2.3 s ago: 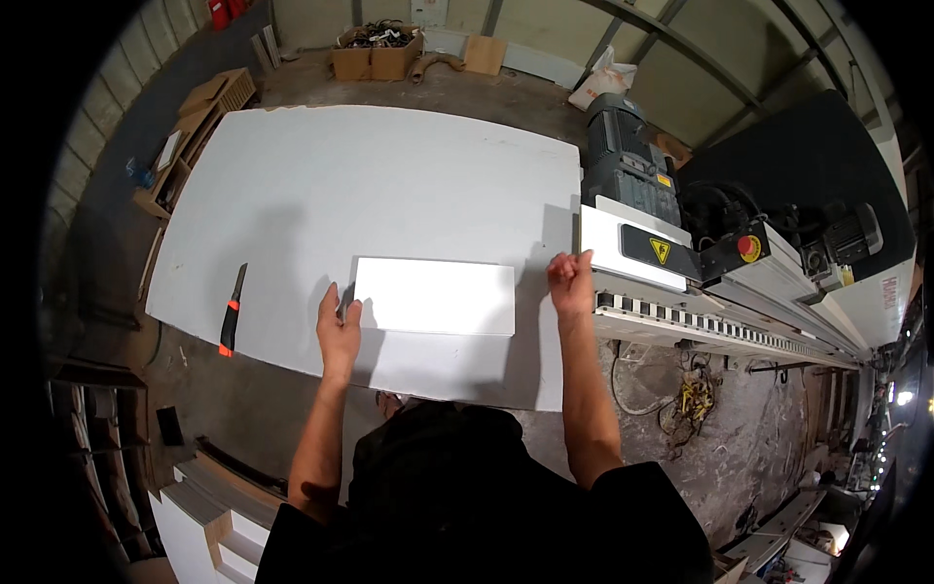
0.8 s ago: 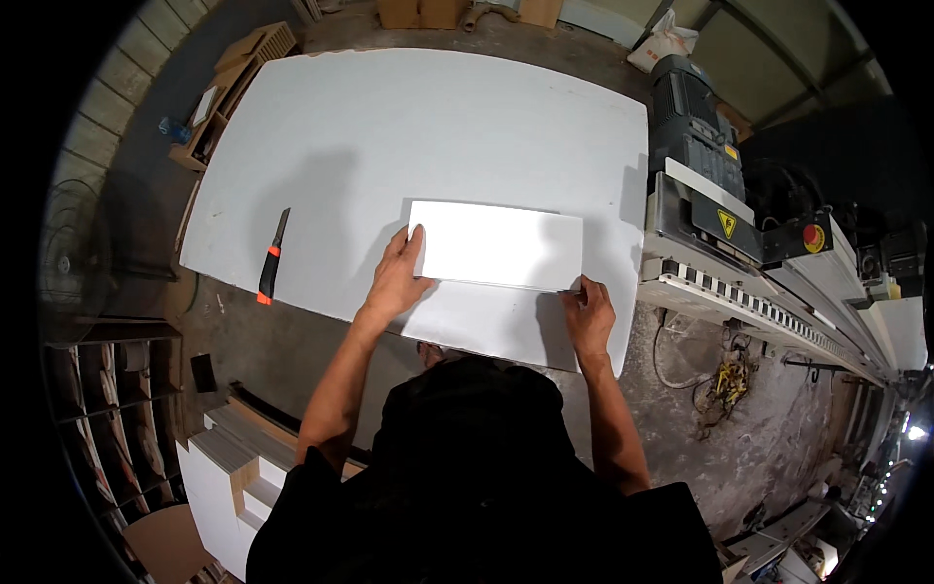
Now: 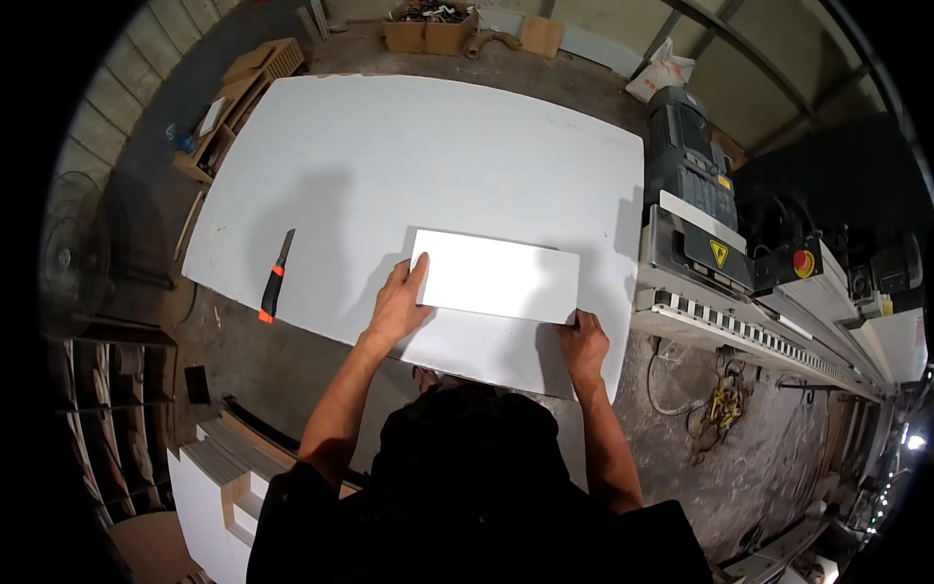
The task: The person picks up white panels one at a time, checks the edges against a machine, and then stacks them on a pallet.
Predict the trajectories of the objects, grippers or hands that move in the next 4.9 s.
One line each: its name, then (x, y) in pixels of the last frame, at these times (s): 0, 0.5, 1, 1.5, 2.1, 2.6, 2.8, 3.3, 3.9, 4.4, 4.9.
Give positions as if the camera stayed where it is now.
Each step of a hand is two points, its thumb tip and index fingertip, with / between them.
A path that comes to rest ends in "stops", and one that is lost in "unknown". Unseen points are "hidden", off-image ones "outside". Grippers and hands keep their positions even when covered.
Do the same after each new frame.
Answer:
white rectangular panel: hidden hidden hidden (702, 244) (685, 246) (530, 281) (510, 279) (490, 282) (488, 282) (485, 280) (477, 286)
left hand: (427, 307)/(423, 255) (428, 309)/(420, 255) (419, 293)/(414, 266) (417, 295)/(410, 263) (442, 289)/(424, 257) (473, 301)/(452, 262) (433, 286)/(429, 251) (422, 311)/(407, 260) (415, 313)/(410, 267) (416, 283)/(394, 262) (407, 293)/(398, 272)
right hand: (560, 328)/(574, 313) (557, 325)/(573, 310) (559, 307)/(560, 306) (557, 306)/(557, 310) (653, 246)/(640, 246) (511, 314)/(507, 320) (585, 307)/(587, 303) (557, 329)/(573, 309) (562, 329)/(573, 314) (567, 300)/(565, 300) (555, 301)/(552, 305)

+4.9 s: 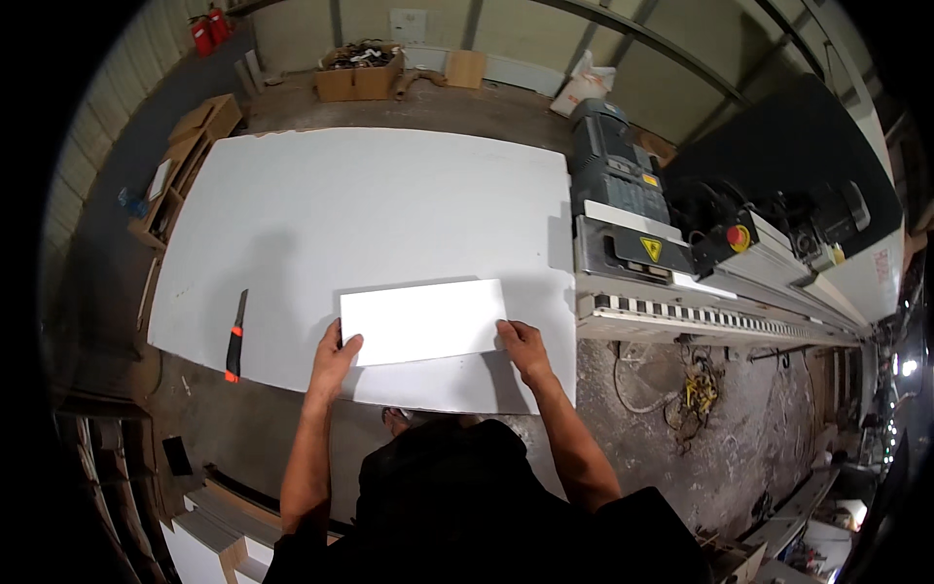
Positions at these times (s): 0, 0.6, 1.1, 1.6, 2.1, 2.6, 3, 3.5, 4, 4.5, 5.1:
white rectangular panel: hidden hidden (613, 251) (477, 305) (428, 318) (431, 324) (430, 322) (435, 325) (459, 321) (353, 448) (311, 570)
stack of white panels: hidden hidden hidden hidden hidden (428, 329) (423, 320) (425, 322) (444, 320) (326, 462) outside
left hand: (360, 337)/(349, 318) (357, 335)/(349, 317) (383, 327)/(377, 305) (414, 323)/(415, 307) (356, 319)/(343, 311) (375, 331)/(367, 310) (371, 359)/(337, 310) (371, 357)/(341, 301) (381, 368)/(342, 312) (338, 526)/(298, 510) outside
right hand: (500, 324)/(498, 328) (547, 286)/(542, 292) (587, 258)/(581, 262) (449, 355)/(444, 363) (507, 299)/(503, 306) (486, 318)/(494, 301) (486, 350)/(516, 293) (488, 350)/(514, 297) (524, 340)/(539, 307) (384, 410)/(364, 375) (268, 570)/(266, 560)

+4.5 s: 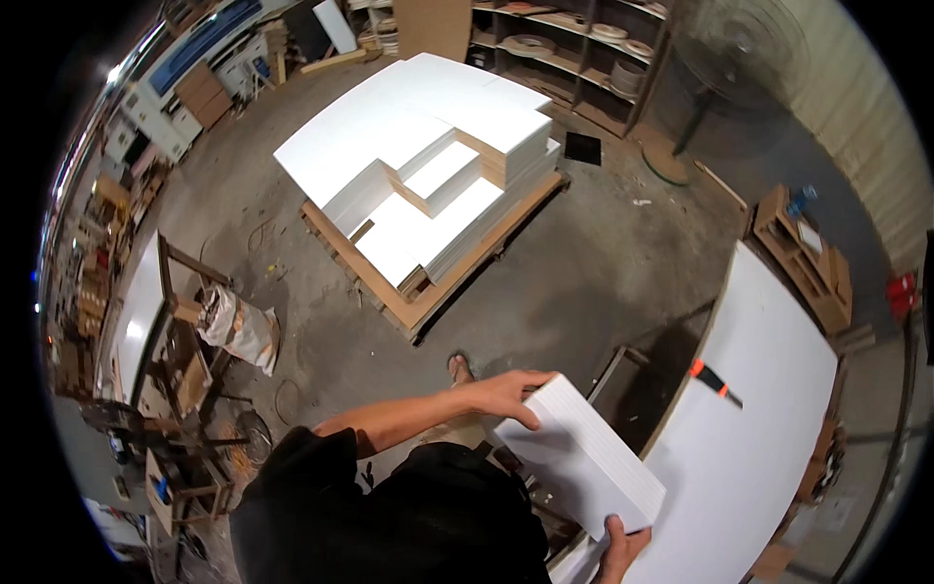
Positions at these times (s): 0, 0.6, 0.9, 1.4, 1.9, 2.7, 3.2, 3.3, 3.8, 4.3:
white rectangular panel: (581, 456) (427, 237) (420, 178) (420, 163) (423, 166) (431, 152) (433, 155) (433, 154) (434, 150) (445, 152)
stack of white panels: (595, 445) (438, 239) hidden hidden hidden hidden hidden hidden hidden hidden
left hand: (536, 426)/(563, 378) (396, 263)/(396, 261) (397, 216)/(395, 221) (399, 201)/(397, 215) (396, 203)/(395, 217) (409, 186)/(406, 197) (408, 187)/(409, 202) (408, 187)/(409, 202) (404, 181)/(406, 193) (440, 263)/(442, 271)
right hand: (610, 522)/(639, 506) (486, 236)/(493, 236) (457, 174)/(463, 179) (448, 155)/(452, 161) (458, 167)/(460, 175) (468, 154)/(468, 161) (472, 153)/(468, 161) (472, 152)/(468, 160) (471, 152)/(467, 160) (535, 243)/(534, 249)

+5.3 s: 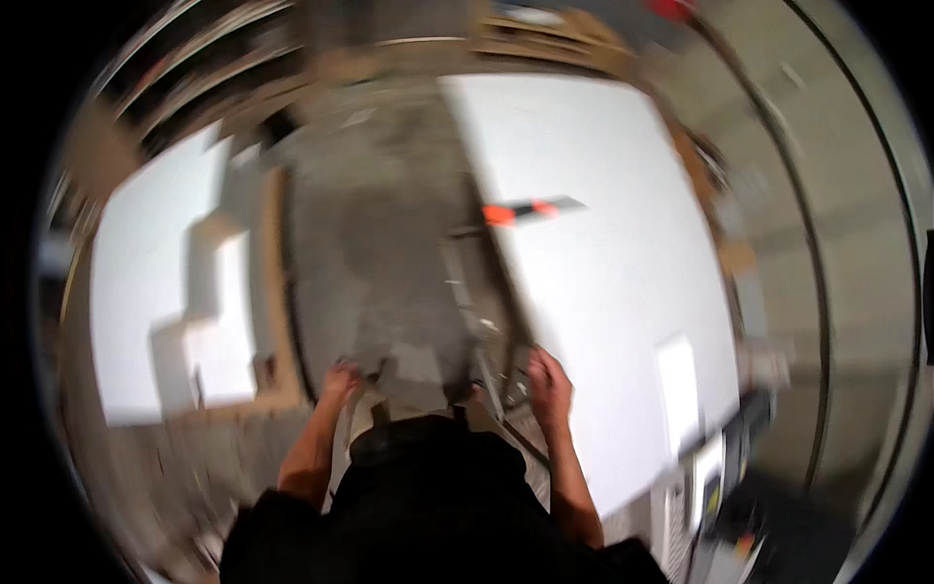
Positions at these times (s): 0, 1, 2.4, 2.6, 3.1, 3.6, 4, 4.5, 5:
white rectangular panel: (706, 479) (706, 479) (651, 391) (650, 392) (649, 384) stops
white rectangular panel: hidden hidden hidden (703, 504) (703, 504) (665, 436) (636, 389) stops
left hand: (353, 366)/(356, 368) (603, 389)/(622, 366) (597, 360)/(621, 339) (598, 360)/(620, 340) (602, 369)/(623, 344) (655, 418)/(657, 399) (631, 360)/(637, 341) (604, 369)/(621, 344) (605, 371)/(612, 343)
right hand: (533, 367)/(539, 351) (684, 443)/(678, 436) (627, 446)/(636, 447) (627, 445)/(636, 446) (675, 450)/(667, 449) (641, 430)/(638, 427) (648, 453)/(650, 451) (634, 452)/(648, 441) (631, 453)/(642, 445)

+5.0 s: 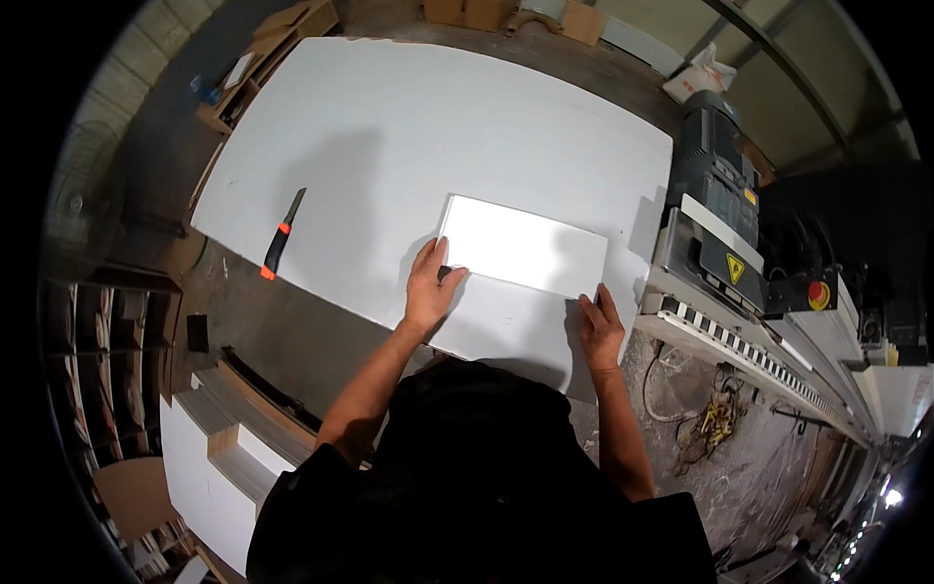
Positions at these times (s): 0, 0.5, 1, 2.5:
white rectangular panel: (524, 247) (532, 239) (387, 266) (328, 287)
orange and black utility knife: (282, 237) (282, 237) (282, 226) (387, 370)
left hand: (461, 270)/(443, 241) (439, 258)/(420, 239) (285, 245)/(276, 243) (401, 362)/(381, 350)
right hand: (585, 309)/(586, 294) (601, 282)/(602, 272) (430, 310)/(429, 294) (351, 282)/(340, 251)

